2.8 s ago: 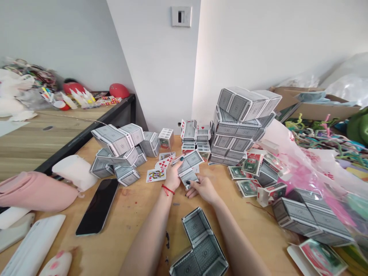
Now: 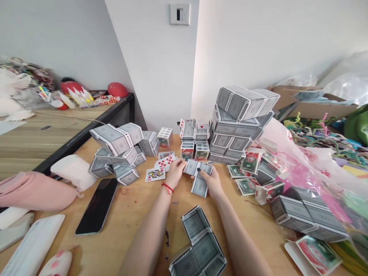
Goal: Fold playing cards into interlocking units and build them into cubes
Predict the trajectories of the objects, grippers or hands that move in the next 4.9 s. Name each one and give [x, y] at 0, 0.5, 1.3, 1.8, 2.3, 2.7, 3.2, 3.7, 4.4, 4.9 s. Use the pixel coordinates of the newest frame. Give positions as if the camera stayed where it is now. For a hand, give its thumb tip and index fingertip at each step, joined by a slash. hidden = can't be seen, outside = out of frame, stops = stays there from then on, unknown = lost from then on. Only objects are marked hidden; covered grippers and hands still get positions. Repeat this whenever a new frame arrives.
left hand: [188, 161]/[186, 166] [188, 162]/[187, 165] [190, 162]/[188, 166] [190, 164]/[193, 164] [192, 164]/[190, 167] [192, 163]/[189, 169] [193, 164]/[191, 173] [193, 166]/[191, 173] [191, 166]/[189, 176] [193, 164]/[192, 177]

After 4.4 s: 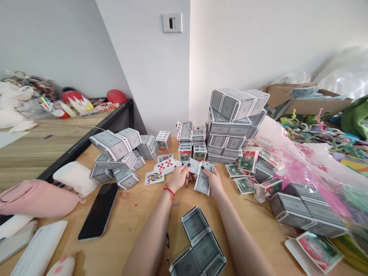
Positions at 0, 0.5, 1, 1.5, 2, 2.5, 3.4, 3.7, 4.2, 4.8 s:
left hand: [190, 167]/[187, 177] [191, 166]/[190, 178] [190, 166]/[191, 174] [189, 167]/[188, 173] [191, 175]/[193, 162] [191, 171]/[193, 164] [191, 167]/[192, 164] [187, 165]/[191, 165] [178, 166]/[172, 158] [183, 165]/[186, 162]

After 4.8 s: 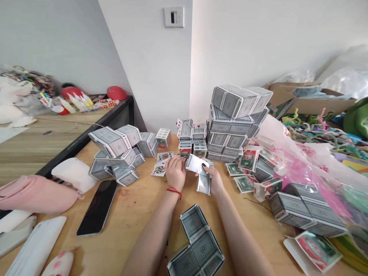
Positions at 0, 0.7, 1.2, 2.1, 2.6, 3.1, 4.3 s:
interlocked gray-backed card unit: [201, 171] [194, 178] [199, 175] [185, 158] [181, 154] stops
red hearts playing card: hidden hidden hidden [193, 172] [189, 172] [186, 173] [185, 174]
left hand: [182, 163]/[186, 160] [188, 166]/[189, 168] [188, 165]/[190, 162] [172, 157]/[172, 155] [167, 157]/[167, 156] stops
right hand: [203, 166]/[201, 163] [197, 170]/[195, 168] [202, 167]/[201, 168] [198, 172]/[203, 163] [191, 175]/[191, 174] [191, 173]/[189, 174] [189, 174]/[187, 176]

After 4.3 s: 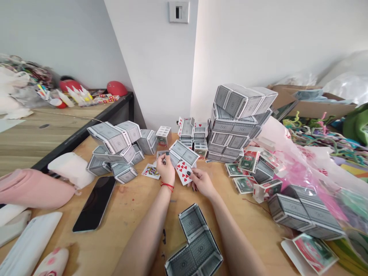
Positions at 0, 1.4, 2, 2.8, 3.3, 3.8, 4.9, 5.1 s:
interlocked gray-backed card unit: [183, 153] [186, 156] [188, 156] [193, 158] [198, 159] [202, 157] stops
red hearts playing card: [185, 172] [185, 174] [187, 172] [190, 172] [194, 172] [200, 167] hidden hidden
left hand: [167, 155]/[167, 155] [169, 156]/[170, 157] [173, 156]/[172, 156] [177, 157]/[178, 157] [182, 159]/[182, 160] [188, 161]/[184, 157] [193, 164]/[192, 166] [193, 163]/[191, 165]
right hand: [189, 173]/[186, 175] [189, 173]/[187, 178] [190, 173]/[191, 176] [191, 173]/[188, 184] [191, 171]/[190, 179] [199, 167]/[198, 176] [206, 164]/[207, 171] [206, 164]/[207, 169]

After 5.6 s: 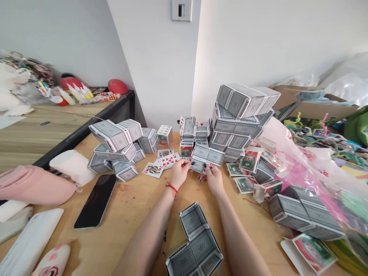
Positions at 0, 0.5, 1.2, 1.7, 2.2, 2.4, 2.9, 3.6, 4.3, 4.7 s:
interlocked gray-backed card unit: [206, 157] [210, 155] [209, 156] [206, 167] [207, 169] [204, 167] [197, 178] stops
left hand: [193, 163]/[193, 165] [195, 166]/[196, 166] [194, 167]/[194, 167] [191, 163]/[190, 163] [188, 164]/[193, 159] [187, 161]/[190, 158] [186, 169]/[186, 164] [189, 170]/[190, 168] [190, 170]/[193, 169] [191, 170]/[194, 168]
right hand: [205, 165]/[205, 170] [210, 164]/[210, 167] [209, 164]/[208, 170] [206, 168]/[203, 162] [210, 167]/[208, 159] [209, 167]/[204, 160] [200, 176]/[196, 165] [206, 167]/[203, 168] [207, 167]/[206, 169] [210, 166]/[208, 169]

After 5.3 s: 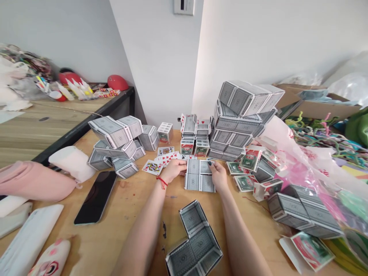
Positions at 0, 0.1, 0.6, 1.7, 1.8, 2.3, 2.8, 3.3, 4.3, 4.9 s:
interlocked gray-backed card unit: [200, 176] [199, 176] [199, 178] [199, 176] [198, 170] [192, 163] [193, 165] [193, 166] [190, 161] [197, 165]
left hand: [191, 168]/[194, 167] [191, 168]/[194, 167] [192, 168]/[195, 168] [191, 166]/[192, 164] [190, 164]/[190, 162] [185, 155]/[186, 155] [188, 158]/[188, 156] [188, 159]/[188, 158] [178, 154]/[190, 155] [188, 168]/[190, 148]
right hand: [210, 163]/[208, 168] [209, 164]/[208, 169] [204, 166]/[206, 172] [208, 163]/[205, 168] [214, 161]/[206, 165] [202, 164]/[203, 164] unknown

